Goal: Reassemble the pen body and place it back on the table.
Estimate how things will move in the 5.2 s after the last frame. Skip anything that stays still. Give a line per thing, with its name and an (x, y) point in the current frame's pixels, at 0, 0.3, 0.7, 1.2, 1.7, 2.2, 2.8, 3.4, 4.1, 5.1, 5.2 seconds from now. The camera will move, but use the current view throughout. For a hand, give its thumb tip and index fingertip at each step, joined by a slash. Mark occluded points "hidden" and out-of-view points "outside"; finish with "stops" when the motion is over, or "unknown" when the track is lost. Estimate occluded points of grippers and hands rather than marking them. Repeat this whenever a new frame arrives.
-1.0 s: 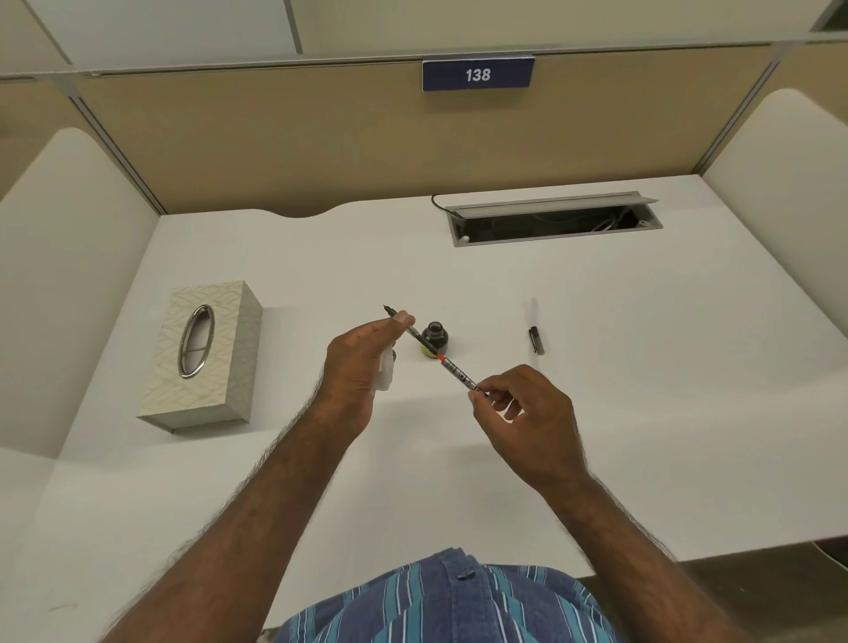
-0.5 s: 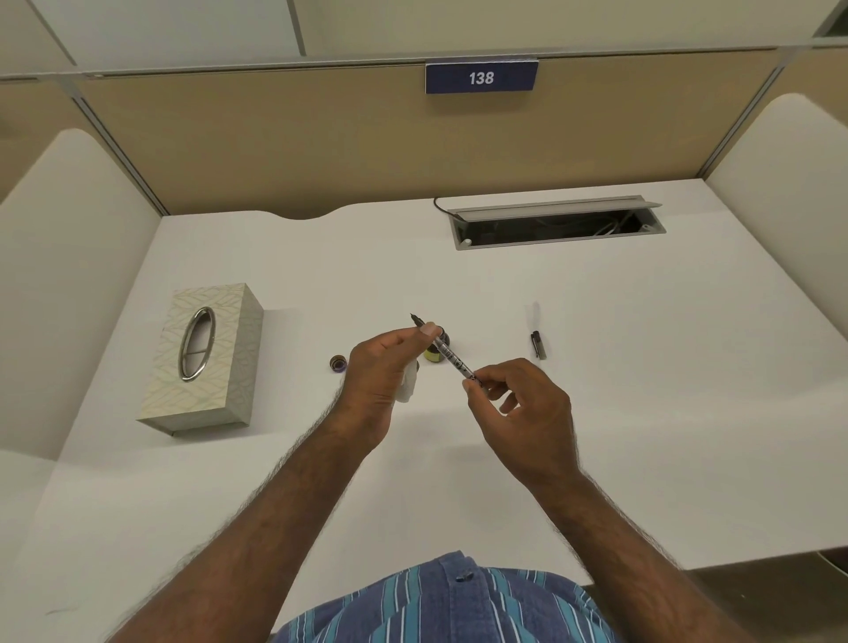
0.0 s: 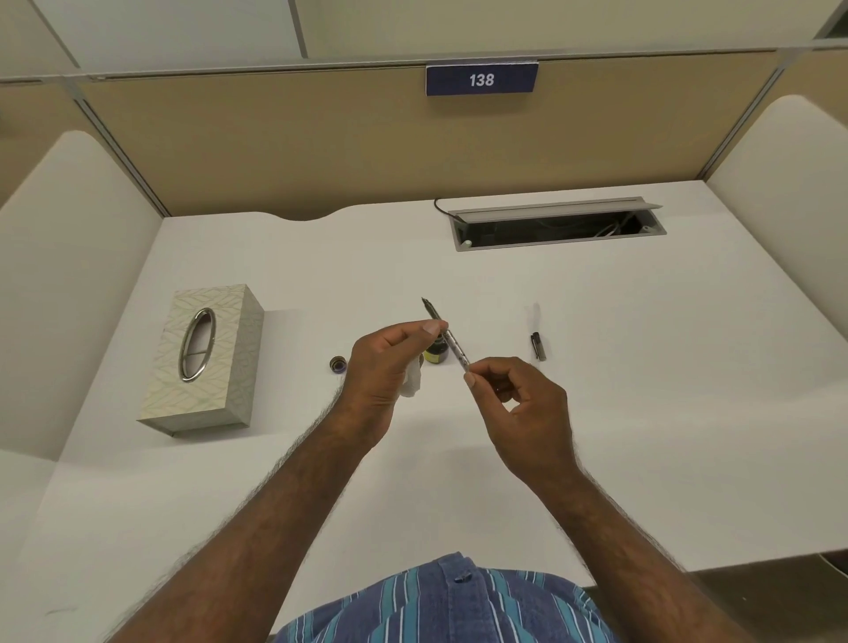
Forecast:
black and silver pen: (449, 338) (447, 337) (442, 343) (444, 346) (446, 348) (447, 350) (448, 353) (444, 358) (445, 362) (463, 364) (471, 363)
used white tissue: (411, 377) (411, 375) (403, 369) (405, 374) (408, 375) (410, 375) (409, 377) (410, 380) (411, 383) (434, 390) (440, 388)
left hand: (432, 330)/(441, 330) (427, 325)/(434, 338) (423, 315)/(427, 325) (422, 320)/(433, 320) (423, 323)/(436, 321) (428, 325)/(438, 323) (433, 324)/(440, 331) (433, 330)/(439, 338) (435, 333)/(442, 341) (465, 342)/(464, 355) (473, 342)/(471, 355)
right hand: (474, 377)/(474, 371) (474, 379)/(474, 371) (468, 380)/(471, 375) (471, 373)/(471, 362) (478, 362)/(464, 377) (470, 368)/(461, 378) (470, 368)/(460, 377) (463, 376)/(457, 380) (466, 372)/(459, 382) (467, 377)/(475, 371) (473, 374)/(479, 372)

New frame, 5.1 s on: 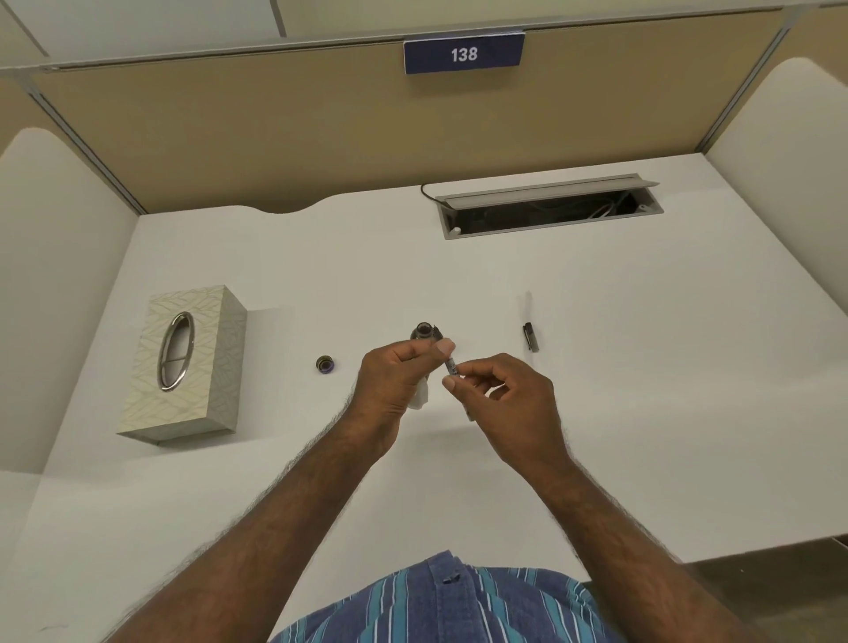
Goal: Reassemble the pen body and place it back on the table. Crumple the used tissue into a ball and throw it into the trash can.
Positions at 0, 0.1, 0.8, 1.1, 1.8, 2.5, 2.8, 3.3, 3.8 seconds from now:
black and silver pen: (450, 363) (458, 362) (497, 346) (497, 349) (495, 350) (499, 357) (499, 357) (499, 357) hidden
used white tissue: (419, 394) (425, 390) (433, 387) (426, 390) (418, 394) (402, 443) (371, 475) (180, 622) outside
left hand: (450, 342)/(451, 354) (458, 342)/(458, 354) (445, 328)/(463, 351) (439, 335)/(457, 358) (426, 341)/(446, 360) (392, 393)/(418, 395) (335, 468)/(354, 450) (185, 608)/(171, 612) outside
right hand: (454, 379)/(461, 372) (460, 375)/(466, 373) (497, 350)/(499, 356) (496, 352)/(498, 357) (495, 356)/(509, 370) (405, 448)/(401, 423) (388, 459)/(373, 455) (181, 611)/(177, 601) outside

